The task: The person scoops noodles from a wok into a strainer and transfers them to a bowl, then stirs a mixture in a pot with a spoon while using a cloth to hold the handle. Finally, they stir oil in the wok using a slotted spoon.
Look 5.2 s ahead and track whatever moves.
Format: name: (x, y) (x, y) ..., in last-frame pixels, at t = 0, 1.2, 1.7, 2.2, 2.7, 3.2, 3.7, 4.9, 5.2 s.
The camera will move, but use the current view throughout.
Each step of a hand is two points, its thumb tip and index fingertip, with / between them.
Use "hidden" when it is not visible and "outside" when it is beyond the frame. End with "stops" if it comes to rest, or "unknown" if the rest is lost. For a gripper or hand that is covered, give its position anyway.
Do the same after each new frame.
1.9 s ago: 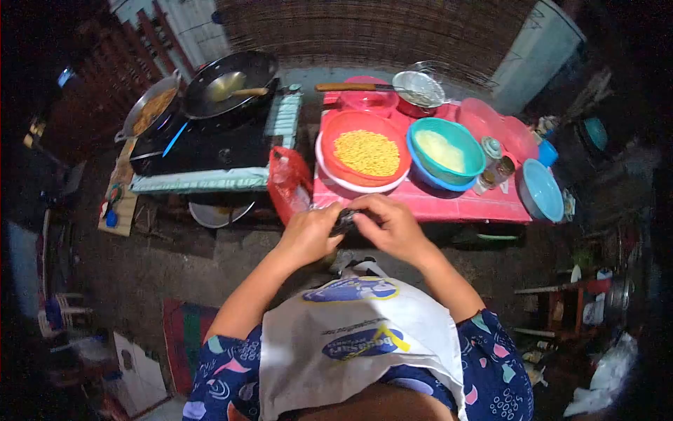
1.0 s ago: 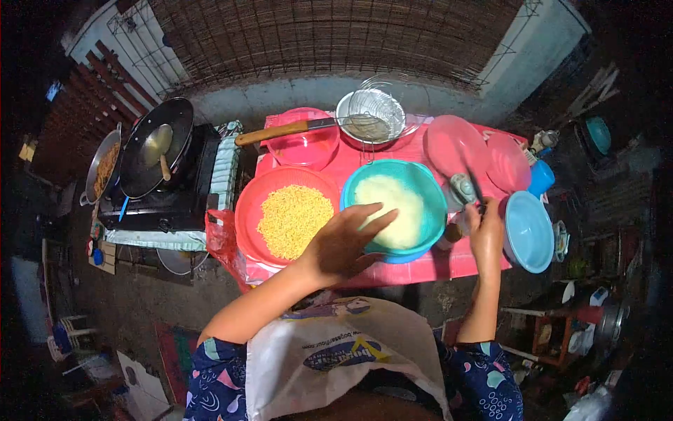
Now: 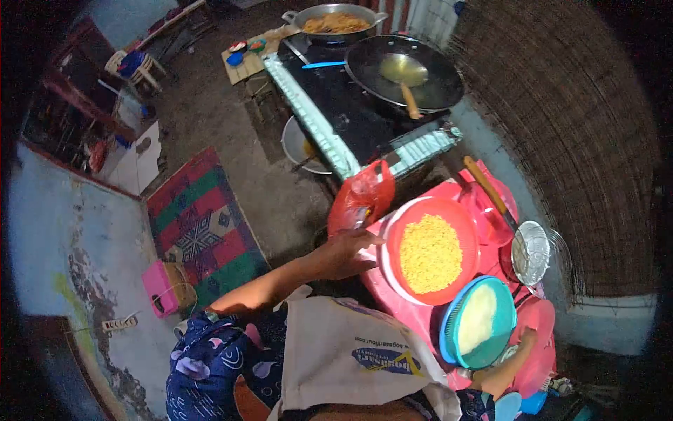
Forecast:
long-handled metal spatula: hidden hidden hidden hidden hidden (204, 398) (191, 400) (207, 288) (218, 239)
left hand: (369, 266)/(381, 243) (258, 381)/(264, 367) (287, 394)/(290, 388) (320, 379)/(318, 379) (282, 386)/(281, 389) (269, 400)/(269, 399) (270, 399)/(269, 399) (182, 277)/(186, 270) (202, 220)/(209, 218)
right hand: (530, 330)/(530, 332) (270, 297)/(263, 293) (241, 353)/(242, 345) (223, 377)/(223, 374) (192, 393)/(190, 392) (198, 394)/(195, 395) (181, 393)/(179, 390) (235, 300)/(244, 307) (239, 266)/(245, 277)

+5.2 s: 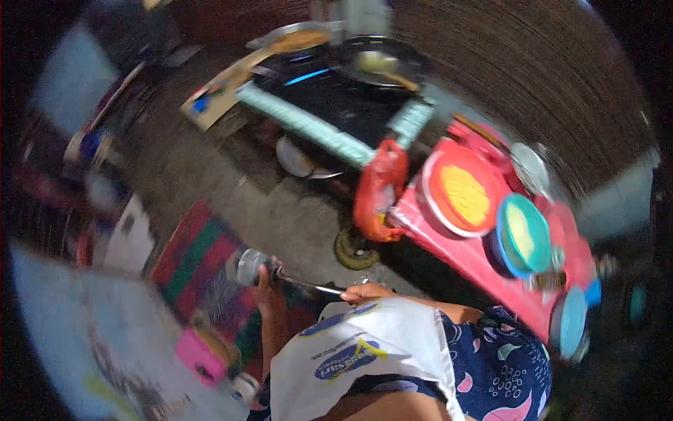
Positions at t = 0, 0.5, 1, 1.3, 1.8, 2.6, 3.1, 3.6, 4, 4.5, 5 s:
long-handled metal spatula: (298, 282) (432, 250) (535, 308) (569, 328) (570, 380) (579, 353) (579, 353) (585, 335) (485, 326) (337, 264) (229, 142)
dark grey cloth: hidden hidden hidden (582, 321) (582, 321) (595, 320) (617, 311) (563, 327) (490, 353) (367, 290) (250, 204)
left hand: (264, 270)/(270, 264) (421, 249)/(425, 237) (554, 319)/(545, 329) (573, 338)/(567, 341) (595, 317)/(594, 318) (596, 317)/(598, 314) (622, 299)/(620, 298) (567, 324)/(561, 326) (498, 353)/(489, 353) (393, 304)/(374, 274) (237, 203)/(246, 204)
right hand: (342, 298)/(350, 307) (428, 296)/(429, 294) (486, 359)/(489, 356) (541, 348)/(541, 345) (563, 374)/(560, 374) (570, 356)/(570, 358) (571, 355)/(572, 356) (586, 332)/(582, 332) (488, 357)/(492, 345) (364, 293)/(365, 288) (245, 162)/(248, 163)

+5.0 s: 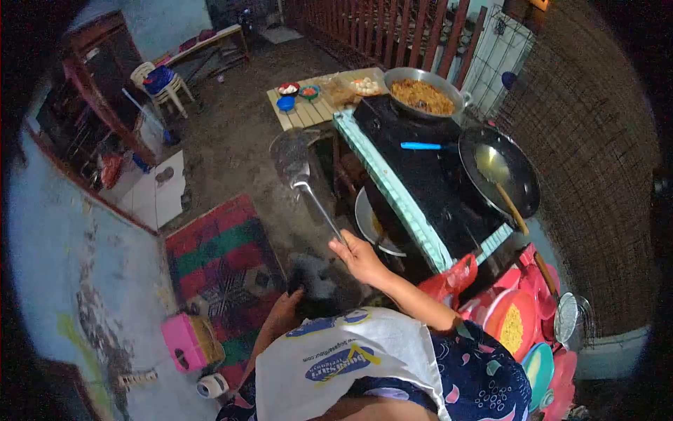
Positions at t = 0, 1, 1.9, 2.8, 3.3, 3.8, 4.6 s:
long-handled metal spatula: (320, 206) (458, 84) (447, 72) (459, 86) (436, 72) (442, 93) (438, 104)
dark grey cloth: (313, 284) (350, 85) (379, 78) stops
left hand: (301, 285)/(310, 282) (348, 75)/(353, 78) (378, 70)/(374, 79) (380, 76)/(381, 86) stops
right hand: (332, 246)/(334, 245) (465, 85)/(466, 84) (452, 73)/(450, 72) (465, 85)/(467, 87) (440, 73)/(439, 73) (449, 94)/(449, 94) (437, 103)/(441, 104)

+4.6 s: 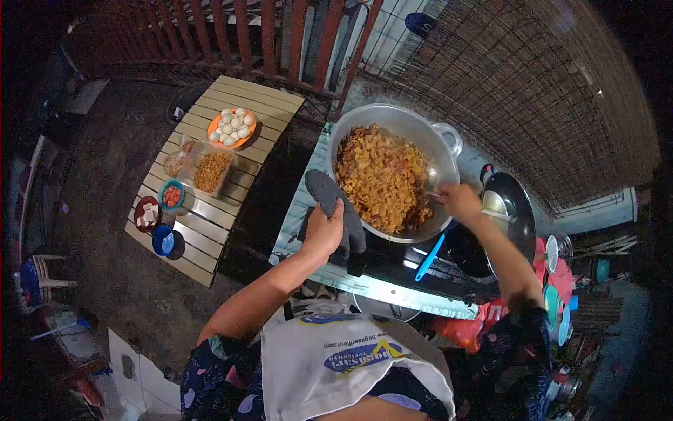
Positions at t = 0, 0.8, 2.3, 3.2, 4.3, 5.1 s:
long-handled metal spatula: (442, 198) (477, 171) (424, 211) (470, 207) (394, 186) (418, 188)
right hand: (442, 199)/(443, 193) (499, 168)/(494, 166) (426, 214)/(424, 206) (480, 207)/(476, 204) (409, 204)/(406, 195) (429, 201)/(426, 193)

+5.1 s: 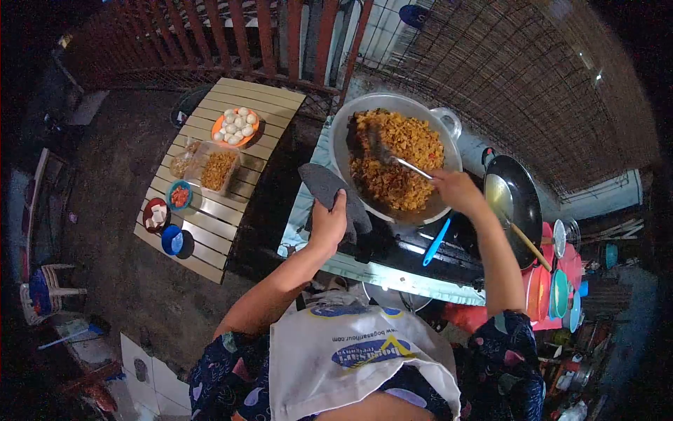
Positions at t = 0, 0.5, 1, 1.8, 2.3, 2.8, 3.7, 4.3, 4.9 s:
long-handled metal spatula: (421, 172) (474, 190) (436, 174) (426, 187) (462, 158) (455, 159) (434, 121) (452, 111) (449, 159)
right hand: (431, 183)/(428, 176) (488, 189)/(481, 185) (456, 182)/(452, 180) (431, 190)/(427, 183) (485, 164)/(482, 163) (467, 164)/(466, 161) (446, 126)/(437, 118) (468, 116)/(464, 110) (482, 176)/(467, 162)

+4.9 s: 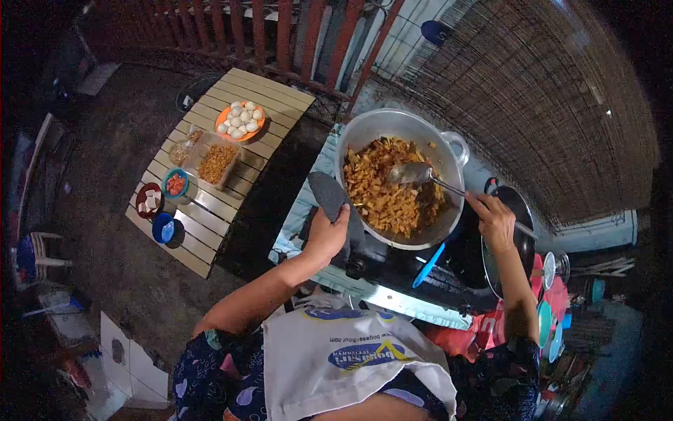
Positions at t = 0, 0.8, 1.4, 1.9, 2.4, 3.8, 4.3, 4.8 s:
long-handled metal spatula: (454, 189) (441, 225) (451, 164) (467, 146) (449, 164) (464, 250) (474, 248) (478, 247)
dark grey cloth: (334, 206) (337, 213) (339, 211) (337, 211) (334, 209) (337, 218) (326, 225) (332, 226)
left hand: (346, 208)/(343, 207) (342, 206)/(341, 205) (342, 205)/(339, 205) (342, 207)/(339, 207) (342, 207)/(334, 202) (342, 209)/(340, 208) (326, 211)/(332, 213) (334, 212)/(339, 214)
right hand: (483, 211)/(471, 196) (462, 241)/(458, 232) (456, 169)/(455, 165) (480, 155)/(481, 150) (478, 177)/(466, 166) (479, 257)/(473, 247) (496, 260)/(491, 249) (497, 256)/(491, 246)

